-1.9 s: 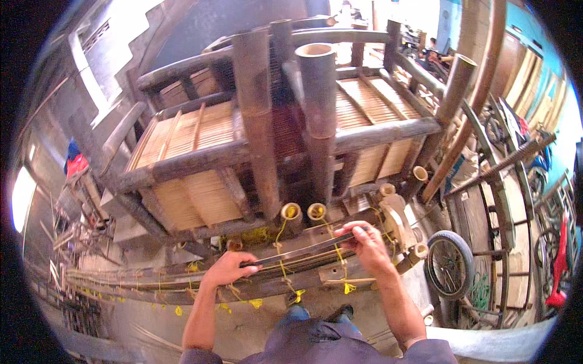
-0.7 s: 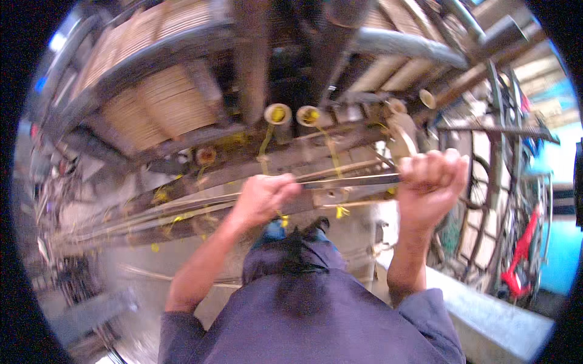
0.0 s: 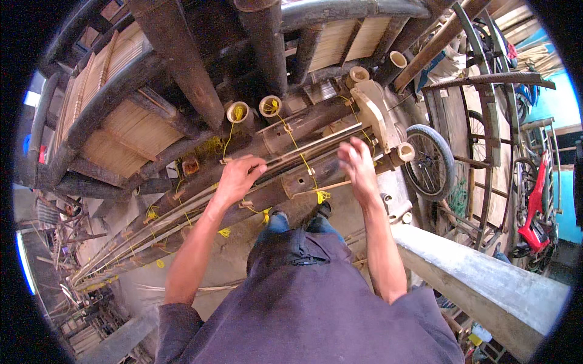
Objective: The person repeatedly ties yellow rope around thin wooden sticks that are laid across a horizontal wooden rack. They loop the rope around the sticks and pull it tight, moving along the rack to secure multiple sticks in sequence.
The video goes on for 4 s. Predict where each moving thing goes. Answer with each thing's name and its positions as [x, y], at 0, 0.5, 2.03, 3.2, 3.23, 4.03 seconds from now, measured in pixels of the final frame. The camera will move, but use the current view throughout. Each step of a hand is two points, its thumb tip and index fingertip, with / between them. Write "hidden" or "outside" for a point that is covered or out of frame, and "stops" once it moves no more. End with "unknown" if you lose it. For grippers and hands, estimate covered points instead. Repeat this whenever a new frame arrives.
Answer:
long thin bamboo strip: [214, 189] [213, 201] [209, 210] [228, 180] [228, 182] [169, 236]
yellow rope: [358, 123] [358, 123] [358, 123] [313, 110] [322, 109] [354, 131]
yellow rope: [299, 150] [299, 150] [298, 164] [311, 127] stops
left hand: [266, 167]/[263, 162] [286, 165]/[288, 159] [299, 166]/[293, 169] [357, 132]/[350, 132] [357, 133]/[351, 134] [330, 74]/[332, 84]
right hand: [353, 146]/[349, 142] [322, 207]/[319, 204] [296, 171]/[307, 175] [332, 121]/[325, 115] [330, 111]/[323, 105] [359, 197]/[354, 192]

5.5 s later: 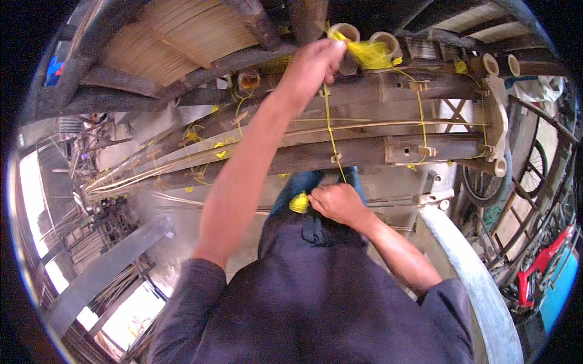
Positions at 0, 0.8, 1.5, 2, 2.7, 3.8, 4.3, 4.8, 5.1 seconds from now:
long thin bamboo strip: [191, 158] [182, 161] [162, 165] [162, 165] [150, 171] [113, 187] [113, 187] [113, 187] [128, 179]
yellow rope: [330, 127] [189, 152] stops
yellow rope: [240, 123] [186, 152] [246, 144] [192, 151] stops
yellow rope: [188, 150] [188, 150] [188, 150] [188, 150] [218, 127] hidden [258, 137] stops
yellow rope: hidden [160, 166] [160, 166] [160, 166] [160, 166] [160, 166] [160, 166] [160, 170] [112, 168]
left hand: [337, 56]/[337, 74] [259, 142]/[258, 130] [230, 99]/[244, 114] [202, 89]/[209, 84] [209, 152]/[210, 149] [170, 138]/[174, 130] [124, 156]/[130, 157] [138, 162]/[142, 159] [169, 164]/[168, 159]
right hand: [312, 198]/[321, 199] [207, 160]/[200, 155] [243, 196]/[250, 195] [226, 206]/[229, 191] [186, 109]/[193, 107] [232, 218]/[233, 213] [256, 180]/[260, 170] [192, 200]/[203, 187] [128, 174]/[128, 170]

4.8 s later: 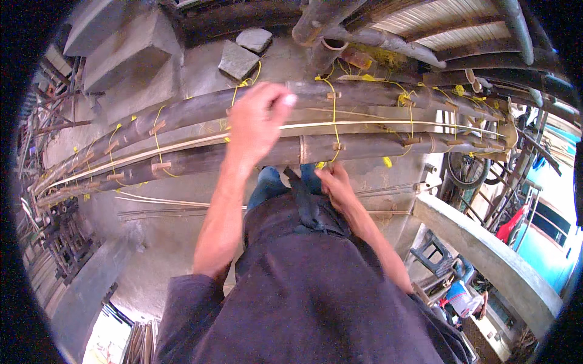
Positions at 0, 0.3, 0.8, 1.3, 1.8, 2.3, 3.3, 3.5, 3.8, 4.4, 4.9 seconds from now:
long thin bamboo strip: [219, 137] [223, 136] [251, 130] [243, 132] [182, 142] [199, 139] [142, 155] [148, 151] [153, 154] [142, 154] [159, 146]
yellow rope: [334, 126] [287, 78] [333, 128] [236, 122] stops
yellow rope: [234, 100] [234, 100] [234, 100] [234, 100] [200, 127] [241, 135] [124, 150] [186, 120] [160, 157] [144, 152] [144, 152]
yellow rope: [158, 146] [158, 146] [158, 146] [158, 146] [158, 146] [158, 146] [158, 146] [158, 146] [158, 146] [158, 146] [100, 151]
left hand: [291, 101]/[285, 98] [325, 122]/[319, 115] [326, 117]/[320, 118] [290, 48]/[282, 58] [244, 139]/[241, 126] [236, 128]/[238, 125] [170, 150]/[173, 145] [175, 148]/[174, 147] [165, 148]/[168, 135] [138, 88]/[146, 88] [123, 163]/[125, 158]
right hand: [328, 181]/[329, 166] [327, 111]/[320, 102] [303, 186]/[307, 188] [301, 208]/[289, 181] [179, 140]/[173, 126] [227, 193]/[220, 185] [105, 140]/[108, 132] [159, 84]/[178, 83] [163, 201]/[170, 198] [149, 229]/[145, 202] [85, 147]/[90, 138]

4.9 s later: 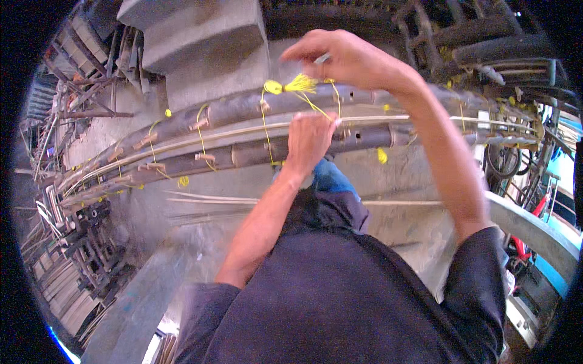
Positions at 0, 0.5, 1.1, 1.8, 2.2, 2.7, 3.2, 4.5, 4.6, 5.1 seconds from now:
long thin bamboo strip: [328, 121] [338, 124] [338, 124] [322, 118] [325, 124] [325, 124] [301, 117] [247, 132] [252, 122] [253, 128]
yellow rope: [308, 98] [344, 124] [344, 113] stops
yellow rope: [267, 132] [267, 132] [267, 132] [249, 81] [267, 128] [257, 118] stops
yellow rope: [202, 141] [202, 141] [202, 141] [202, 141] [202, 141] [202, 141] [241, 112] [311, 117] stops
yellow rope: [153, 153] [153, 153] [153, 153] [153, 153] [153, 153] [153, 153] [153, 153] [114, 134] [122, 137] [157, 152]
left hand: [343, 123]/[338, 119] [350, 95]/[347, 105] [284, 25]/[281, 33] [271, 127]/[270, 124] [272, 53]/[275, 70] [220, 71]/[224, 67] [222, 133]/[220, 133] [172, 142]/[174, 140] [173, 139]/[174, 144] [149, 137]/[157, 144]
right hand: [315, 81]/[314, 74] [309, 183]/[311, 183] [287, 188]/[285, 169] [249, 86]/[260, 93] [251, 192]/[259, 193] [225, 181]/[232, 170] [211, 77]/[223, 84] [125, 145]/[126, 137] [123, 118]/[128, 112] [166, 194]/[171, 194]

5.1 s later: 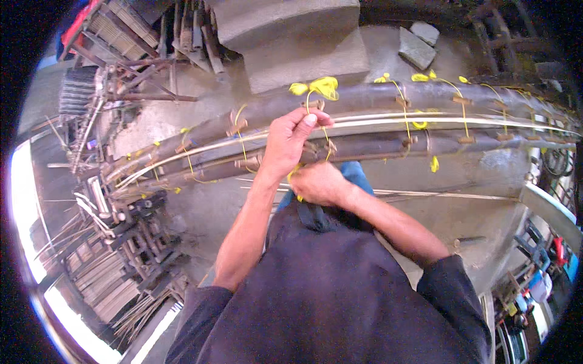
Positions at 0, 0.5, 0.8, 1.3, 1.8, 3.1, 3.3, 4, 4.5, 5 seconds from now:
long thin bamboo strip: [419, 119] [419, 119] [419, 119] [441, 114] [412, 108] [399, 118] [408, 122] [412, 103] [392, 109] [392, 109]
yellow rope: [323, 132] [308, 128] [308, 128] [308, 128] [308, 128] [308, 128] [308, 128] hidden hidden hidden
yellow rope: [241, 144] [241, 144] [241, 144] [243, 149] [225, 119] [220, 150] stops
yellow rope: [189, 159] [189, 159] [189, 159] [189, 159] [189, 159] [189, 159] [204, 162] [177, 140] [196, 159] [184, 160]
left hand: [322, 111]/[321, 121] [293, 65]/[289, 66] [277, 129]/[277, 116] [251, 143]/[250, 134] [251, 139]/[250, 136] [190, 151]/[194, 142] [192, 158]/[194, 146] [202, 148]/[199, 149] [197, 98]/[207, 101] [147, 163]/[149, 156]
right hand: [305, 187]/[311, 186] [379, 131]/[369, 119] [341, 218]/[341, 212] [234, 170]/[240, 160] [231, 139]/[237, 139] [195, 201]/[198, 189] [208, 187]/[216, 175] [170, 122]/[185, 117] [208, 203]/[213, 202] [214, 228]/[221, 209]

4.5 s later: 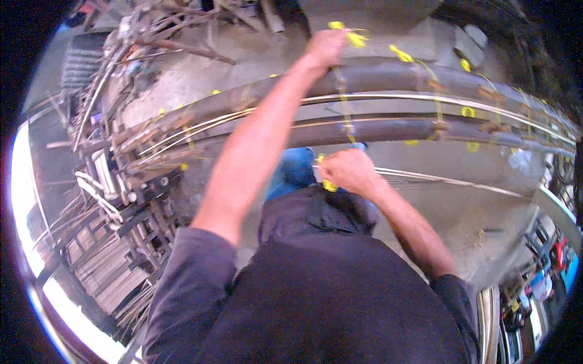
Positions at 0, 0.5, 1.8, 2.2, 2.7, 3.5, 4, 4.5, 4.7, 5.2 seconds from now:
long thin bamboo strip: [474, 106] [474, 106] [474, 106] [474, 106] [382, 97] [364, 95] [364, 95] [364, 95] [364, 95] [341, 95]
yellow rope: [189, 141] [189, 141] [189, 141] [189, 141] [139, 129] [185, 120] [170, 126] [192, 137] stops
yellow rope: [151, 140] [151, 140] [151, 140] [151, 140] [151, 140] [151, 140] [151, 140] [151, 140] [151, 140] [128, 133]
left hand: [353, 31]/[350, 42] [239, 96]/[240, 89] [242, 72]/[248, 82] [241, 41]/[242, 45] [205, 122]/[207, 120] [181, 66]/[180, 81] [188, 68]/[193, 79] [187, 64]/[191, 61] [141, 99]/[149, 93] [172, 139]/[174, 139]
right hand: [324, 171]/[329, 171] [322, 206]/[335, 182] [241, 184]/[253, 181] [233, 179]/[234, 157] [124, 126]/[130, 114] [195, 138]/[197, 133] [166, 162]/[179, 166] [215, 127]/[204, 116] [193, 183]/[188, 175] [122, 129]/[127, 125]

